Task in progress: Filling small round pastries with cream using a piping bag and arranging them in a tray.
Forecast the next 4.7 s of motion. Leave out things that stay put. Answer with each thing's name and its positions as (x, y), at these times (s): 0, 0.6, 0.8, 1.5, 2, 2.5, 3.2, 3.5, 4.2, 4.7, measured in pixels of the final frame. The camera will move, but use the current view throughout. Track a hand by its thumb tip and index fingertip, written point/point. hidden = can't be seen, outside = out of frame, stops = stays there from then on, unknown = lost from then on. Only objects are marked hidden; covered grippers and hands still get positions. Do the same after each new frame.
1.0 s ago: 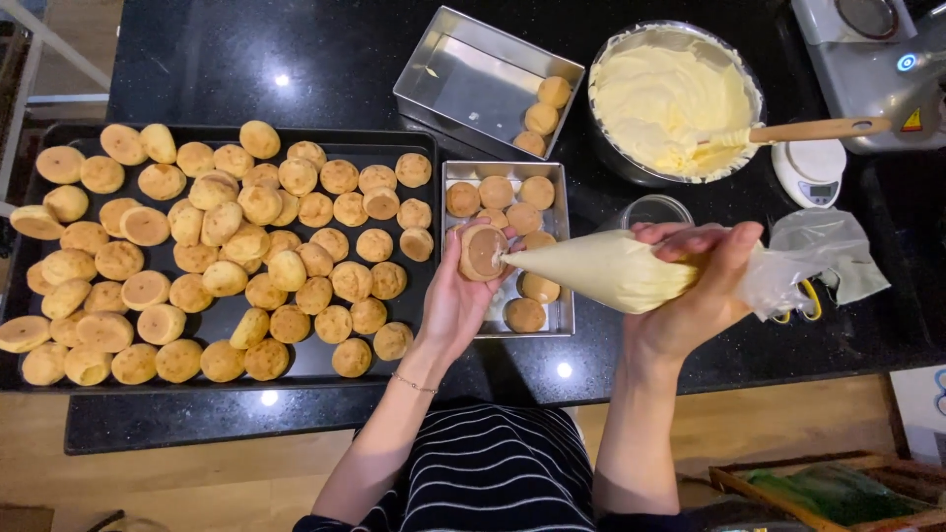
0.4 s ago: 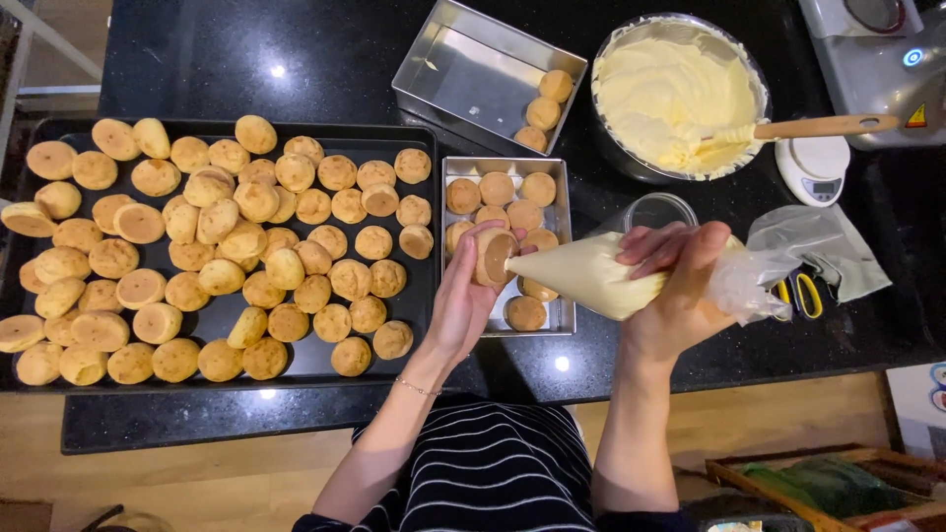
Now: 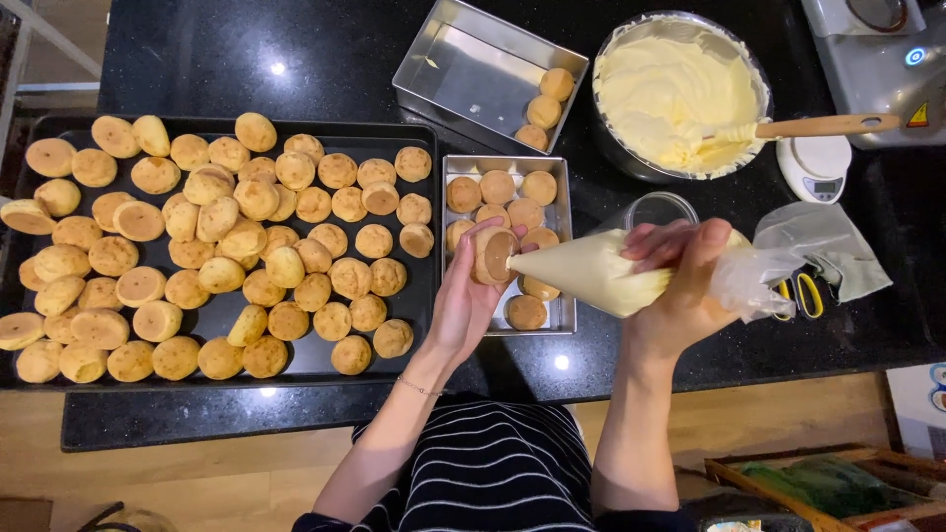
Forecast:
piping bag of cream: (633, 272) (684, 274) (727, 268) (732, 273) (731, 275) (744, 281) (726, 264) (718, 270) (696, 250) (727, 267)
small round pastry: (495, 256) (466, 233) (502, 281) (497, 289) (500, 294) stops
metal tray full of pastries: (508, 245) (508, 245) (508, 245) (508, 245) (508, 245) (508, 245) (508, 245) (515, 260) stops
metal tray with three pastries: (489, 77) (489, 77) (489, 77) (489, 77) (489, 77) (489, 77) (489, 77) (489, 77) (489, 77) (462, 55)
left hand: (462, 238)/(495, 219) (440, 226)/(472, 210) (518, 288)/(505, 261) (509, 296)/(488, 280) (490, 301)/(504, 289) (500, 300)/(501, 276) (452, 302)/(438, 307) (468, 324)/(454, 332) (468, 135)/(488, 117) (448, 129)/(461, 126)
right hand: (720, 217)/(656, 261) (786, 237)/(727, 242) (849, 245)/(799, 244) (848, 246)/(807, 251) (851, 246)/(809, 255) (900, 264)/(839, 261) (804, 248)/(795, 259) (803, 261)/(792, 273) (780, 241)/(765, 245) (810, 264)/(798, 270)

